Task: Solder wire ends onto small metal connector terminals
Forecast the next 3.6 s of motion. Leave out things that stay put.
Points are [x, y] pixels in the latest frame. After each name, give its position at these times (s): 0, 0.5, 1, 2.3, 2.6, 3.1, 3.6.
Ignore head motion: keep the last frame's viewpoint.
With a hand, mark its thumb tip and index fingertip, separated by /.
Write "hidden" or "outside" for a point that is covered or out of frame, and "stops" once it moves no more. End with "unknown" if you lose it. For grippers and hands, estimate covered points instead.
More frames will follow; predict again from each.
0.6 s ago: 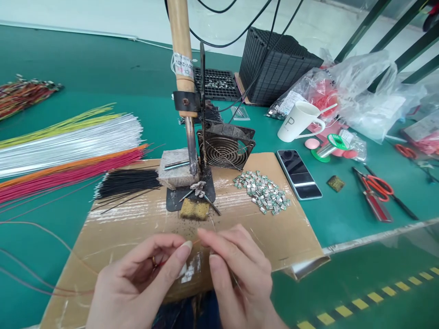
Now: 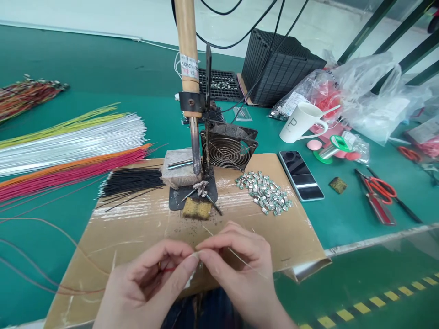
red and orange wire bunch: [93, 291] [135, 276] [123, 287] [65, 318] [66, 310] [71, 303] [73, 298]
thin silver solder wire: [235, 253] [225, 242] [224, 243] [223, 253] [224, 252] [226, 251] [229, 250]
short black wire: hidden hidden [137, 198] [164, 253] stops
left hand: [199, 257]/[192, 262] [140, 205]/[137, 206] [142, 192]/[140, 200] [188, 247]/[183, 253] [187, 245]/[183, 253] [190, 247]/[186, 257] [189, 246]/[185, 251]
right hand: [199, 254]/[197, 255] [209, 240]/[206, 256] [206, 241]/[203, 255] [196, 242]/[191, 256] [197, 243]/[192, 254] [195, 245]/[190, 250] [199, 244]/[193, 243]

